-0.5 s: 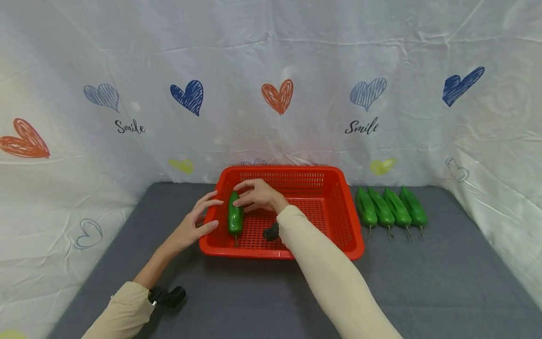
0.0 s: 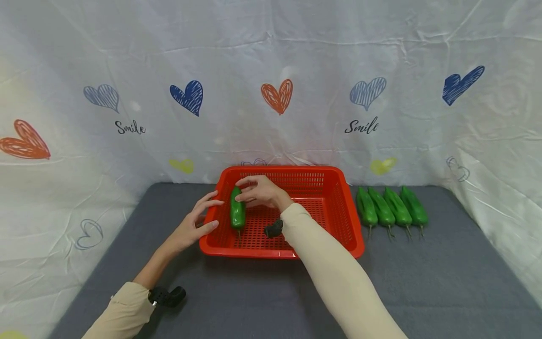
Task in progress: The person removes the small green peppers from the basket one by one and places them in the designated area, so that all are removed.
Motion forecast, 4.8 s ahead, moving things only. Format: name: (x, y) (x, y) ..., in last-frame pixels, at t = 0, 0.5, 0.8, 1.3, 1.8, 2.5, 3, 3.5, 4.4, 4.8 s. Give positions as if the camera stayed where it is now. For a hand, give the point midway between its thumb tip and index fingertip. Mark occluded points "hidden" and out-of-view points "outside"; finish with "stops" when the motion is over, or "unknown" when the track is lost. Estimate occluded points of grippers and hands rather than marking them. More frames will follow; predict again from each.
small green pepper: (238, 210) (243, 200) (250, 192) (261, 188) (281, 185) (317, 186) (351, 189) (381, 193) (412, 205) (431, 204)
right hand: (234, 192) (240, 182) (247, 174) (258, 168) (277, 165) (314, 165) (349, 169) (379, 172) (409, 185) (427, 185)

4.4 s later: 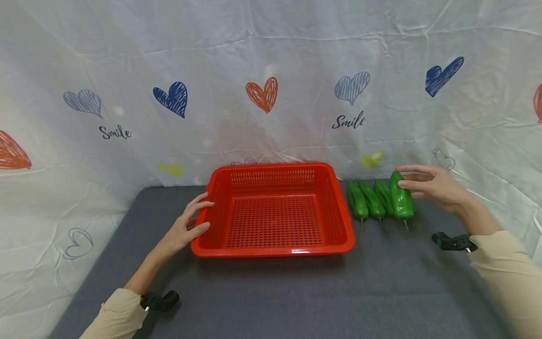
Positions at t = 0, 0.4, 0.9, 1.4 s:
small green pepper: (401, 197) (419, 194) (425, 197) (424, 197)
right hand: (397, 177) (415, 177) (421, 180) (420, 182)

